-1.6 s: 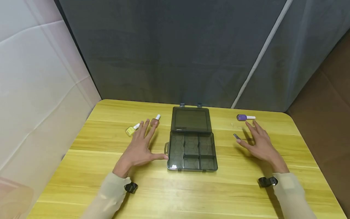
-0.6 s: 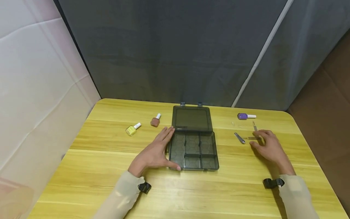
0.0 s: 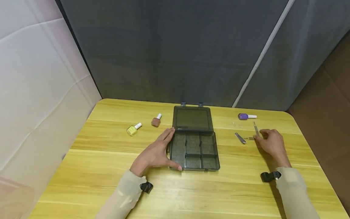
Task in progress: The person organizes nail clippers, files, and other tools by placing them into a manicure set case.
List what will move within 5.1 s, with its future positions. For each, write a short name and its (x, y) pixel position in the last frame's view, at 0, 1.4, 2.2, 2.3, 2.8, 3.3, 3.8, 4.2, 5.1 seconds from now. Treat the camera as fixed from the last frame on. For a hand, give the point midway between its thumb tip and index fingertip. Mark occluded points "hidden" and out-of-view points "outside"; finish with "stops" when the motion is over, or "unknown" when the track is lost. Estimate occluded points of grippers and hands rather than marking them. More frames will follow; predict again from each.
metal nail file: (256, 130) (255, 128) (248, 125) (247, 125) (237, 123) (226, 124) (217, 126) (209, 129) (194, 144)
right hand: (249, 133) (251, 134) (244, 130) (242, 129) (233, 129) (223, 130) (214, 133) (207, 136) (192, 140)

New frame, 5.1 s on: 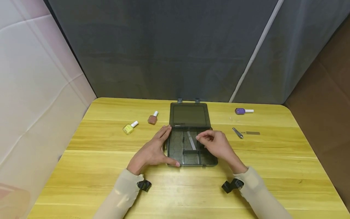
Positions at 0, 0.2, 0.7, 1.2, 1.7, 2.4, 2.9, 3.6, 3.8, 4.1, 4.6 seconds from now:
right hand: (189, 137) (192, 135) (200, 130) (209, 127) (218, 125) (233, 126) (239, 130) (240, 133) (241, 132) (241, 132) (240, 128)

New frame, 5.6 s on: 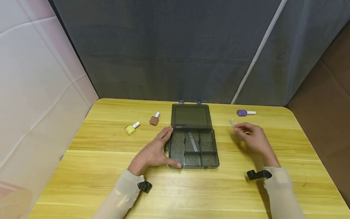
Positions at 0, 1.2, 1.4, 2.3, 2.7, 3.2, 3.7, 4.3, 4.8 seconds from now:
metal nail file: (234, 127) (216, 128) (212, 128) (199, 133) (190, 143) stops
right hand: (226, 128) (208, 130) (205, 130) (189, 133) (189, 132) (194, 131) (201, 127) (213, 127) (221, 129)

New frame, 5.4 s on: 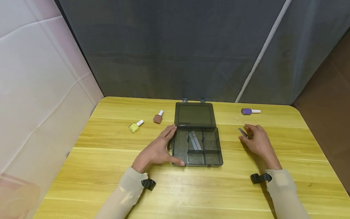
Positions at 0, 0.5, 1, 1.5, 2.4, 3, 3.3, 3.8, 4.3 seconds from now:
silver nail clipper: (243, 133) (243, 132) (240, 131) (233, 131) (217, 132) (209, 140) stops
right hand: (235, 130) (235, 133) (233, 131) (226, 132) (209, 133) (208, 132) (211, 130) (218, 125) (228, 121)

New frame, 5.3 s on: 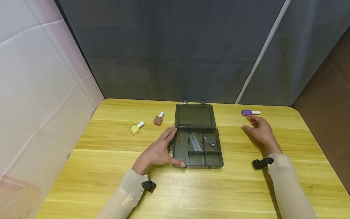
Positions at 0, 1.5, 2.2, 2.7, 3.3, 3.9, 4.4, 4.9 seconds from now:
small clear nail tip: hidden (242, 126) (234, 126) (227, 128) (217, 134) (212, 143) (209, 148) hidden
right hand: (237, 121) (234, 123) (227, 127) (219, 129) (211, 135) (205, 145) (203, 150) (204, 146)

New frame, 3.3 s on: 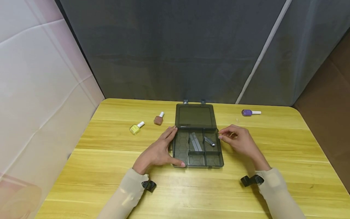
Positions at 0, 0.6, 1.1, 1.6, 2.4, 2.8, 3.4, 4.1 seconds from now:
small clear nail tip: (218, 134) (212, 143) (210, 148) hidden hidden hidden hidden hidden
right hand: (212, 135) (205, 145) (203, 150) (205, 146) (209, 136) (215, 128) (223, 119) unknown

